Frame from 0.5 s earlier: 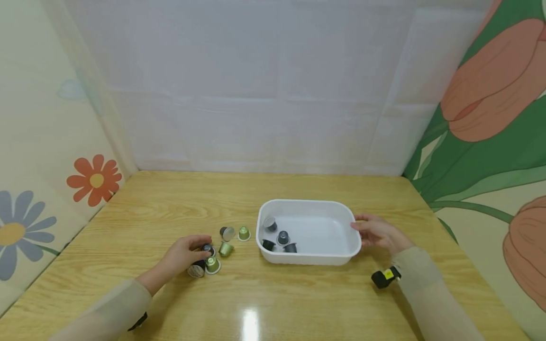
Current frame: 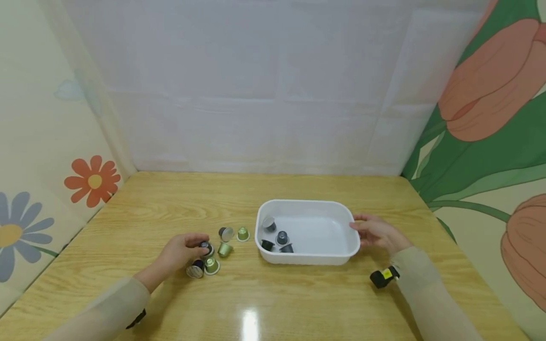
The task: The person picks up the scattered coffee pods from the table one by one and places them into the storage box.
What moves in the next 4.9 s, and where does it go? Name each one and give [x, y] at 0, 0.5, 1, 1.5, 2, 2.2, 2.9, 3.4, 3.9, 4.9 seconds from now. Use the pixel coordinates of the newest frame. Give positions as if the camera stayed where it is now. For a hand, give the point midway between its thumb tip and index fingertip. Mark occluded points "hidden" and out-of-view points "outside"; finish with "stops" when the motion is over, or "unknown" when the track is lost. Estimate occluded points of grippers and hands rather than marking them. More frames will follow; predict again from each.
dark gray coffee pod: [206, 248] [214, 236] [233, 230] [246, 225] [261, 220] [268, 220] [279, 216] [302, 219] stops
left hand: [199, 244] [210, 232] [227, 226] [240, 220] [253, 217] [259, 216] [270, 213] [272, 207] [249, 209] [208, 225]

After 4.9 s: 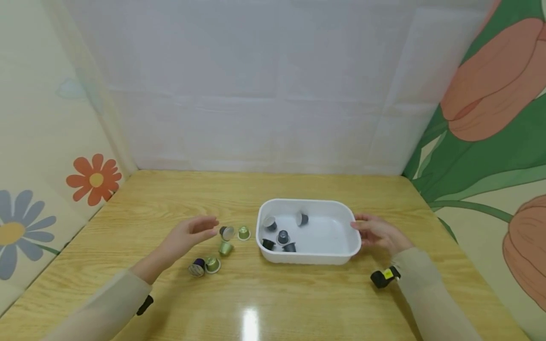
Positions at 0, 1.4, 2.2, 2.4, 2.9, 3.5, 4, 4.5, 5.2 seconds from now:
dark blue coffee pod: [198, 267] [198, 266] [201, 252] [206, 248] [222, 232] [242, 226] [255, 224] [269, 223] [288, 224]
left hand: [209, 224] [195, 260] [198, 250] [201, 245] [218, 231] [236, 222] [249, 221] [261, 219] [280, 221]

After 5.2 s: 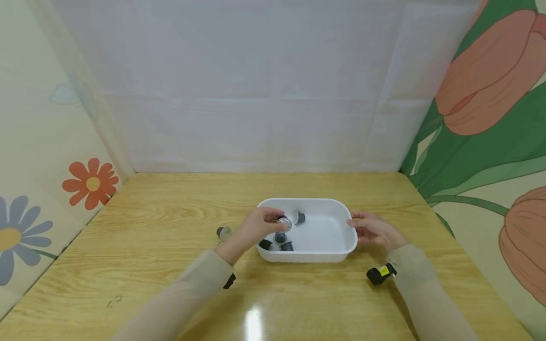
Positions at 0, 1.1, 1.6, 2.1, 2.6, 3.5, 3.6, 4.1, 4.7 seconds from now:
dark blue coffee pod: [284, 224] [302, 230] [299, 247] stops
left hand: [276, 220] [296, 230] [285, 225] [255, 218] [225, 220] [207, 253] [206, 256] stops

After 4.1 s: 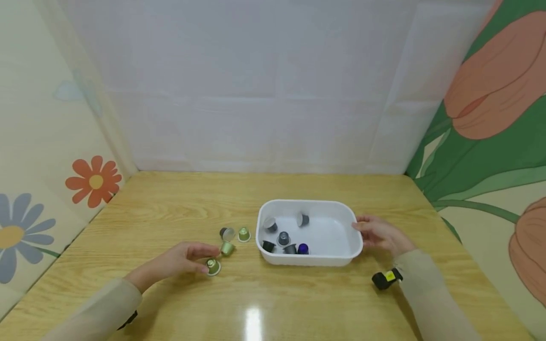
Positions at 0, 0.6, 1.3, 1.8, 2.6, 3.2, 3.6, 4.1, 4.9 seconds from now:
light green coffee pod: [212, 267] [214, 265] [227, 244] [249, 228] [271, 225] [287, 218] [295, 217] [301, 224] [300, 238]
left hand: [206, 260] [209, 262] [220, 238] [240, 223] [264, 219] [280, 212] [287, 211] [295, 219] [271, 211]

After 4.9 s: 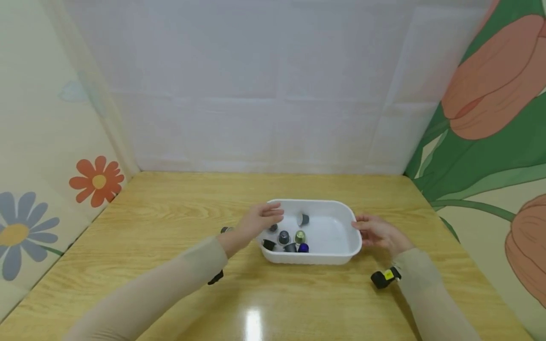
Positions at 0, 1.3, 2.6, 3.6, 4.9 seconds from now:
dark gray coffee pod: [225, 230] [225, 230] [232, 219] [263, 211] [282, 207]
left hand: [272, 210] [221, 223] [223, 216] [253, 208] [275, 205]

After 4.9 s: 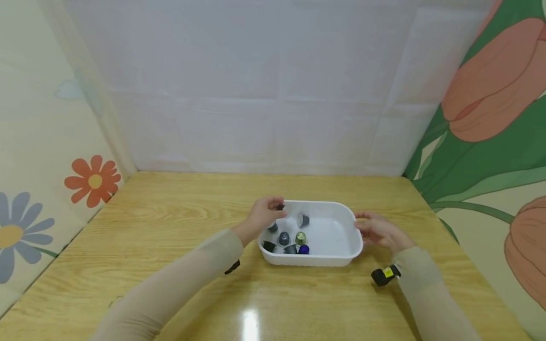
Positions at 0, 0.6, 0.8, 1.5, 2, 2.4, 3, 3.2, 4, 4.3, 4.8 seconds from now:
dark gray coffee pod: [282, 208] [280, 221] stops
light green coffee pod: [227, 250] [227, 250] [227, 250] [227, 250] [227, 250] [227, 249] [226, 246] [226, 241] [237, 234] [243, 229] [255, 226]
left hand: [275, 206] [253, 203] [244, 207] [221, 229] [218, 243] [219, 251] [220, 248] [220, 244] [230, 236] [236, 233] [248, 228]

